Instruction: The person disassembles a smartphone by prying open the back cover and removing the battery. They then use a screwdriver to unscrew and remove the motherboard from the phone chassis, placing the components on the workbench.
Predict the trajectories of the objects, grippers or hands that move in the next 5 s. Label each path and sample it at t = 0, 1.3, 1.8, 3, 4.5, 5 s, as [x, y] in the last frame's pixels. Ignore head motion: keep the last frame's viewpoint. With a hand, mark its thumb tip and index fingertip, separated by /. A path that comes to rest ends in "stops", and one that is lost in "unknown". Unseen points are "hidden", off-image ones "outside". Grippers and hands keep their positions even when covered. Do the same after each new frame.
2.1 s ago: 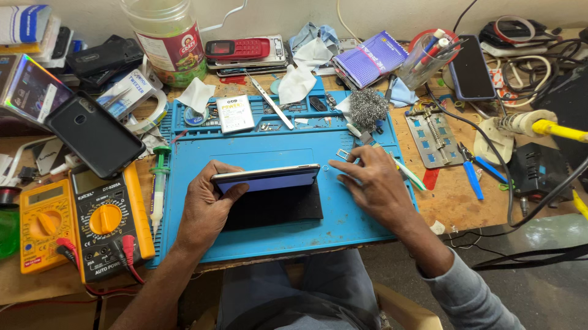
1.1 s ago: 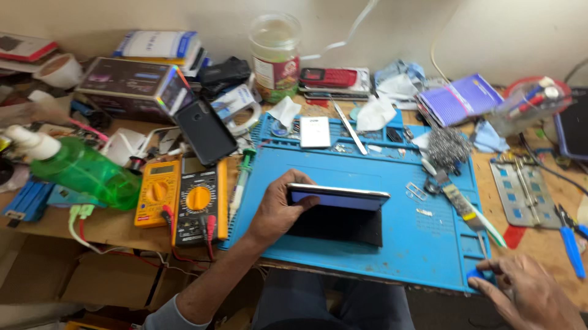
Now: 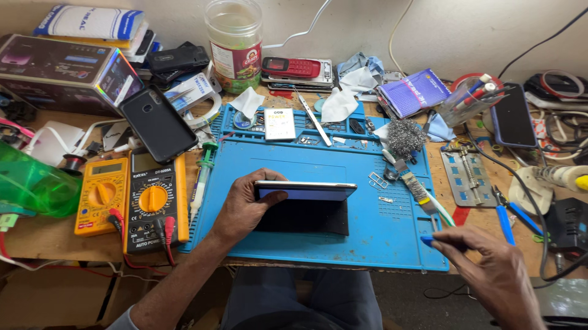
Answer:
smartphone with purple-looking screen: [306, 191] [305, 194] [303, 194] [273, 199] [310, 198] [311, 194]
small blue pry pick: [427, 241] hidden hidden hidden [344, 184] [341, 190]
left hand: [288, 195]/[290, 187] [290, 195]/[289, 192] [288, 195]/[288, 192] [279, 202]/[282, 190] [338, 195]/[325, 176] [337, 198]/[322, 177]
right hand: [433, 246]/[436, 232] [353, 193]/[346, 182] [344, 190]/[337, 183] [264, 195]/[260, 188] [345, 190]/[358, 186] [343, 193]/[354, 189]

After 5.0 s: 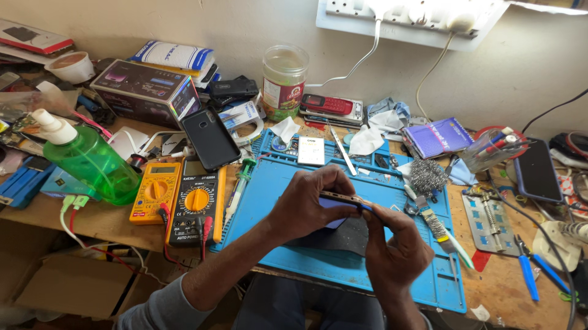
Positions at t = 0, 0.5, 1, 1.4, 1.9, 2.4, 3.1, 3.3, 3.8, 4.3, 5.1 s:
smartphone with purple-looking screen: [338, 206] [335, 207] [337, 204] [335, 202] [333, 202] [352, 206] [340, 216] [338, 215] [331, 215] [312, 213] [311, 214]
left hand: [361, 213]/[349, 193] [348, 219]/[338, 205] [355, 210]/[345, 196] [353, 208]/[344, 196] [357, 211]/[345, 195] [346, 212]/[349, 196] [320, 214]/[332, 208] [319, 214]/[331, 208] [317, 219]/[322, 203] [301, 214]/[302, 209] [299, 214]/[301, 208]
right hand: [366, 210]/[378, 207] [369, 216]/[381, 213] [372, 208]/[384, 203] [369, 204]/[376, 196] [351, 200]/[341, 193] [377, 196]/[379, 188] [378, 217]/[385, 211] [376, 216]/[381, 207] [359, 212]/[348, 207] [333, 208]/[329, 204] [320, 205]/[317, 197]

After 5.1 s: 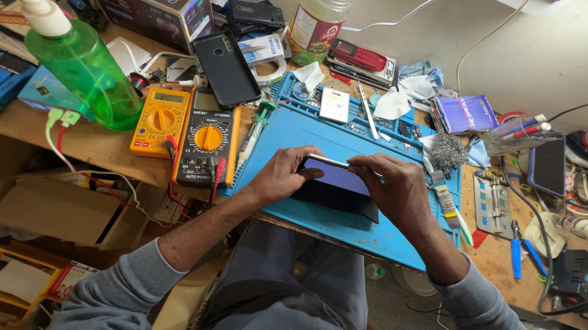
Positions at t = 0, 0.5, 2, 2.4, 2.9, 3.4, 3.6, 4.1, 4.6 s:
smartphone with purple-looking screen: [338, 177] [326, 176] [352, 178] [352, 179] [353, 177] [356, 168] [356, 164] [354, 158] [351, 169]
left hand: [323, 174]/[326, 169] [322, 176]/[323, 166] [325, 175]/[334, 170] [325, 173]/[334, 168] [322, 176]/[335, 171] [351, 158]/[339, 115] [364, 159]/[332, 107] [365, 157]/[352, 98] [366, 180]/[402, 132]
right hand: [352, 169]/[350, 160] [329, 165]/[329, 160] [398, 191]/[389, 183] [400, 196]/[391, 183] [402, 196]/[387, 174] [394, 197]/[389, 177] [386, 199]/[385, 177] [375, 198]/[379, 174] [394, 156]/[388, 137]

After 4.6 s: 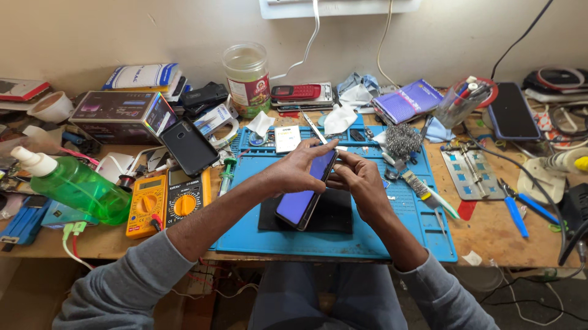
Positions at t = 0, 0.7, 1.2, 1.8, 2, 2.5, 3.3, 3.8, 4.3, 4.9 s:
smartphone with purple-looking screen: [306, 188] [303, 197] [301, 192] [296, 173] [294, 173] [290, 173] [315, 170] [323, 167] [326, 166] [328, 169]
small blue pry pick: [378, 182] [378, 182] [378, 182] [378, 182] [379, 185] [378, 178] [341, 153] [347, 155] [351, 151] [353, 147]
left hand: [321, 192]/[337, 142] [321, 202]/[338, 156] [312, 196]/[333, 152] [288, 155]/[314, 141] [289, 157]/[316, 149] [281, 157]/[305, 142] [324, 185]/[320, 124] [333, 180]/[315, 124] [347, 182]/[318, 133] [340, 182]/[321, 136]
right hand: [335, 164]/[327, 150] [331, 171]/[328, 164] [357, 172]/[350, 158] [365, 179]/[365, 167] [381, 185]/[379, 177] [378, 189]/[384, 178] [346, 159]/[344, 156] [345, 158]/[347, 158] [352, 154]/[353, 157] [356, 146]/[357, 151]

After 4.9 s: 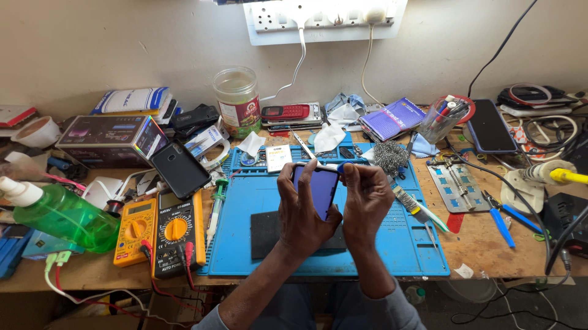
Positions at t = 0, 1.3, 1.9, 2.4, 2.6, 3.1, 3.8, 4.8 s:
smartphone with purple-looking screen: [318, 191] [316, 192] [319, 191] [319, 192] [319, 191] [296, 207] stops
small blue pry pick: [341, 169] [342, 172] hidden hidden hidden [341, 202] [339, 194] [340, 196]
left hand: [330, 203]/[309, 159] [329, 203]/[309, 161] [327, 206]/[305, 158] [326, 208]/[306, 157] [327, 208]/[310, 158] [303, 223]/[337, 179] [300, 224]/[320, 182] [297, 220]/[314, 180]
right hand: [343, 168]/[345, 172] [340, 177]/[346, 170] [330, 168]/[333, 164] [326, 169]/[327, 162] [326, 169]/[326, 165] [343, 200]/[348, 196] [340, 189]/[344, 187] [341, 194]/[343, 192]

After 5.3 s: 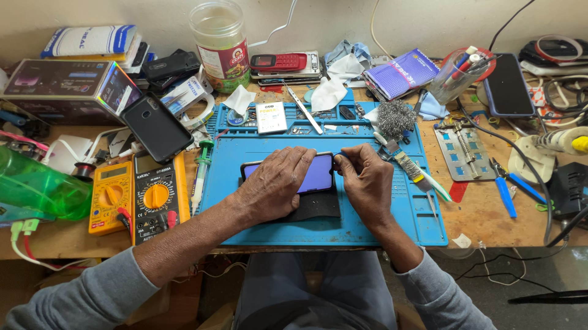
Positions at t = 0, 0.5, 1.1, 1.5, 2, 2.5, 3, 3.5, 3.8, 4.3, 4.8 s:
smartphone with purple-looking screen: [288, 175] [287, 175] [288, 173] [289, 175] [290, 174] [291, 174] [295, 179] [300, 181] [299, 178] [301, 173] [297, 166]
left hand: [292, 193]/[312, 151] [291, 191]/[310, 150] [293, 186]/[314, 153] [291, 184]/[314, 153] [285, 193]/[287, 149] [287, 194]/[291, 149] [295, 204]/[299, 157] [299, 206]/[304, 160] [300, 199]/[307, 161] [300, 183]/[309, 164] [296, 172]/[299, 160]
right hand: [338, 157]/[340, 154] [337, 155]/[340, 152] [335, 155]/[338, 149] [328, 154]/[334, 152] [327, 158]/[323, 150] [328, 155]/[320, 147] [345, 161]/[339, 155] [345, 172]/[331, 160] [344, 174]/[330, 156] [343, 174]/[330, 156] [339, 180]/[328, 157]

